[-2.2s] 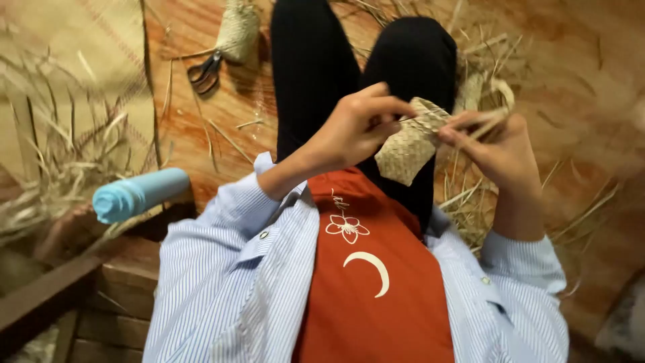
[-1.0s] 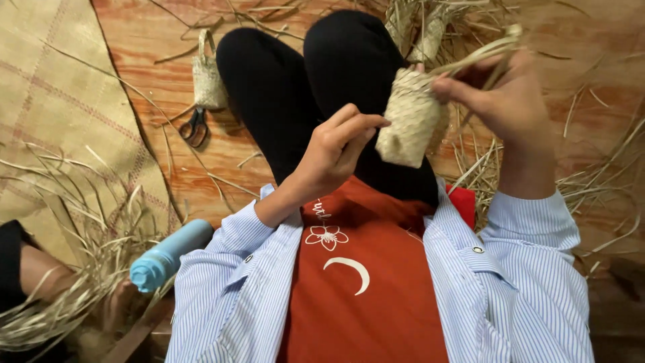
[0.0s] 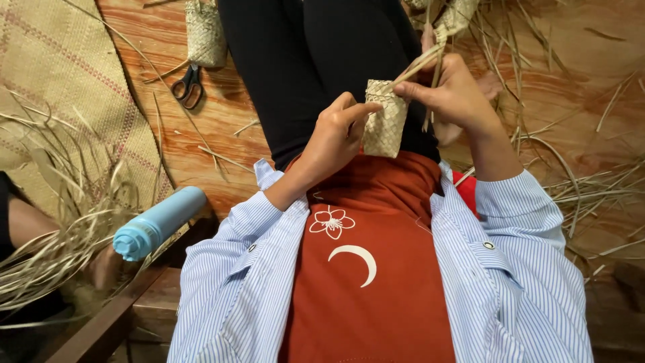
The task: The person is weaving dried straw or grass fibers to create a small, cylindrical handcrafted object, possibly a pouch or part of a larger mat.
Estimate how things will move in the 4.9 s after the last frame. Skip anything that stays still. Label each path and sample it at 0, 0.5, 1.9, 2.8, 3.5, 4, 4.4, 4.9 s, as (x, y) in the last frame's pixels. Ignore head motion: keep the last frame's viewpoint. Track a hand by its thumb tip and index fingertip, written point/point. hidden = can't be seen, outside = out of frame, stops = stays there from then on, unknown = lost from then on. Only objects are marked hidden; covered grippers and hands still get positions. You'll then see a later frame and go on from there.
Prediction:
small woven straw pouch: (385, 118) (387, 115) (390, 123) (398, 128) (396, 136) (397, 123) (396, 118) (394, 124)
braided straw strap: (439, 40) (450, 56) (444, 48) (457, 42) (448, 45) (484, 64) (432, 80) (487, 26)
left hand: (362, 124)/(381, 110) (367, 119)/(377, 110) (363, 119)/(378, 109) (373, 115)/(387, 107) (380, 130)/(383, 123) (382, 119)/(390, 90) (396, 115)/(405, 117) (398, 117)/(399, 117)
right hand: (396, 92)/(395, 88) (395, 90)/(399, 88) (402, 92)/(403, 87) (406, 94)/(407, 91) (400, 108)/(405, 101) (414, 136)/(419, 126) (396, 156)/(405, 157) (403, 124)/(413, 126)

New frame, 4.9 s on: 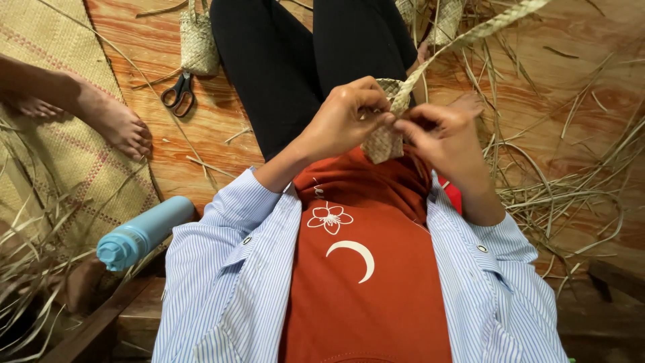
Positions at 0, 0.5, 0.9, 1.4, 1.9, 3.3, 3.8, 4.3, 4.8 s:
braided straw strap: (469, 36) (460, 34) (467, 45) (456, 45) (462, 45) (419, 44) (427, 41) (436, 40) (428, 35)
left hand: (389, 119)/(390, 119) (381, 104)/(381, 97) (380, 107)/(380, 100) (382, 110)/(382, 104) (382, 106)/(377, 107) (371, 123)/(371, 123) (362, 115)/(363, 118) (372, 110)/(368, 112) (380, 121)/(385, 114)
right hand: (393, 126)/(402, 129) (400, 118)/(394, 104) (402, 102)/(397, 99) (405, 98)/(397, 99) (407, 103)/(397, 101) (398, 106)/(393, 97) (393, 105)/(394, 101) (389, 106)/(385, 93) (398, 106)/(391, 96)

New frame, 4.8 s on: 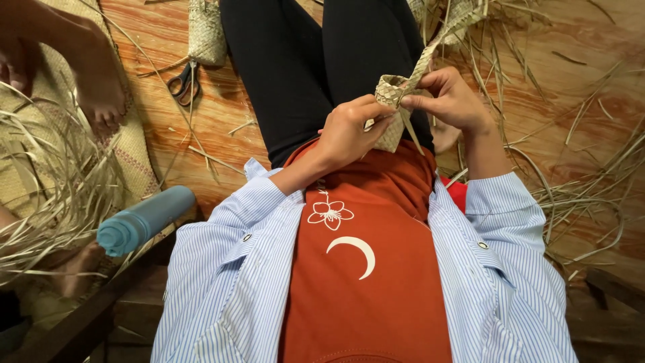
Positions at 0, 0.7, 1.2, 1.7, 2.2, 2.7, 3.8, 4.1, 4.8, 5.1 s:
small woven straw pouch: (391, 114) (388, 117) (388, 116) (385, 114) (384, 115) (386, 117) (382, 113) (376, 111) (375, 113) (394, 105)
braided straw strap: (441, 34) (428, 47) (427, 42) (418, 35) (418, 40) (418, 42) (416, 43) (409, 38) (449, 37) (519, 48)
thin pink-handled weaving tool: (321, 131) hidden hidden hidden (305, 146) (306, 128) hidden hidden hidden (334, 123)
left hand: (388, 120)/(393, 113) (383, 113)/(384, 115) (388, 113)/(386, 115) (371, 117)/(377, 109) (371, 113)/(375, 108) (368, 110)/(371, 105) (383, 128)/(368, 124) (373, 131)/(371, 127) (369, 96)/(382, 80) (393, 98)/(395, 72)
right hand: (407, 105)/(400, 95) (407, 98)/(405, 104) (400, 99)/(398, 102) (399, 98)/(396, 98) (394, 99)/(391, 91) (394, 101)/(388, 89) (389, 99)/(383, 89) (392, 104)/(390, 90) (405, 110)/(406, 103) (433, 86)/(442, 76)

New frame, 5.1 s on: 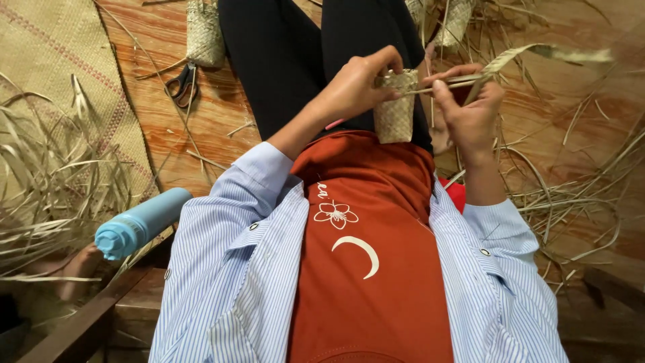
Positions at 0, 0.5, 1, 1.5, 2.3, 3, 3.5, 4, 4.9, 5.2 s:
braided straw strap: (519, 51) (505, 67) (511, 49) (517, 23) (519, 24) (513, 12) (517, 15) (515, 14) (457, 22) (459, 26)
thin pink-handled weaving tool: (335, 123) hidden hidden hidden hidden hidden hidden hidden (380, 57) (381, 59)
left hand: (394, 98)/(396, 72) (396, 106)/(410, 75) (390, 100)/(386, 98) (385, 101)/(388, 95) (386, 100)/(391, 93) (383, 103)/(391, 95) (383, 103)/(391, 95) (384, 104)/(392, 95) (392, 84)/(395, 82) (396, 86)/(399, 85)
right hand: (434, 87)/(443, 77) (430, 93)/(441, 87) (432, 72)/(442, 70) (422, 73)/(423, 71) (423, 71)/(426, 71) (415, 74)/(423, 71) (418, 76)/(428, 74) (415, 78)/(422, 75) (407, 86)/(413, 71) (416, 81)/(421, 74)

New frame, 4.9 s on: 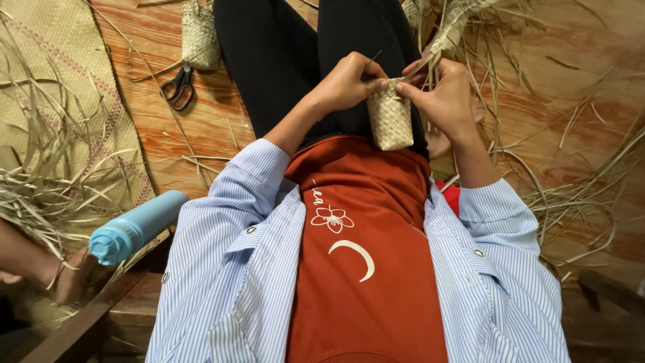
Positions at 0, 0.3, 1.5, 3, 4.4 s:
braided straw strap: (448, 25) (450, 29) (445, 34) (431, 33) (406, 38)
thin pink-handled weaving tool: (373, 61) (373, 62) (381, 60) (356, 52) (348, 102)
left hand: (385, 87)/(388, 85) (389, 89)/(392, 88) (405, 89)/(404, 79) (367, 83)/(371, 73) (362, 123)/(357, 135)
right hand: (400, 89)/(406, 74) (409, 84)/(413, 76) (413, 99)/(412, 95) (398, 70)/(418, 80) (400, 114)/(400, 89)

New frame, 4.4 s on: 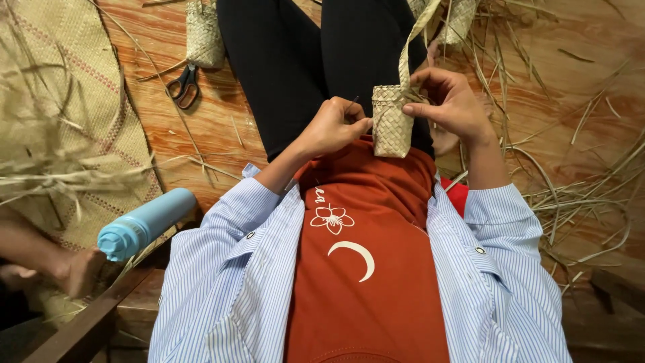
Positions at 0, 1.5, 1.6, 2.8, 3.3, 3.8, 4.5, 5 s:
small woven straw pouch: (392, 122) (394, 122) (393, 123) (391, 122) (389, 123) (397, 126) (407, 136) (406, 135)
braided straw strap: (413, 35) (458, 35) (457, 45) (412, 38) (407, 35) (415, 37) (447, 43) (453, 39)
thin pink-handled weaving tool: (354, 101) (388, 64) (388, 67) (375, 70) (370, 69) hidden hidden hidden
left hand: (368, 122)/(362, 134) (401, 92)/(394, 96) (400, 94)/(394, 99) (389, 94)/(392, 101) (391, 99)/(386, 108) (395, 119)/(390, 122) (400, 134)/(401, 134) (399, 130)/(396, 133)
right hand: (407, 113)/(407, 87) (410, 97)/(417, 95) (409, 98)/(415, 96) (400, 103)/(403, 94) (397, 108)/(394, 99) (404, 89)/(409, 94) (422, 68)/(414, 74) (445, 50)/(416, 68)

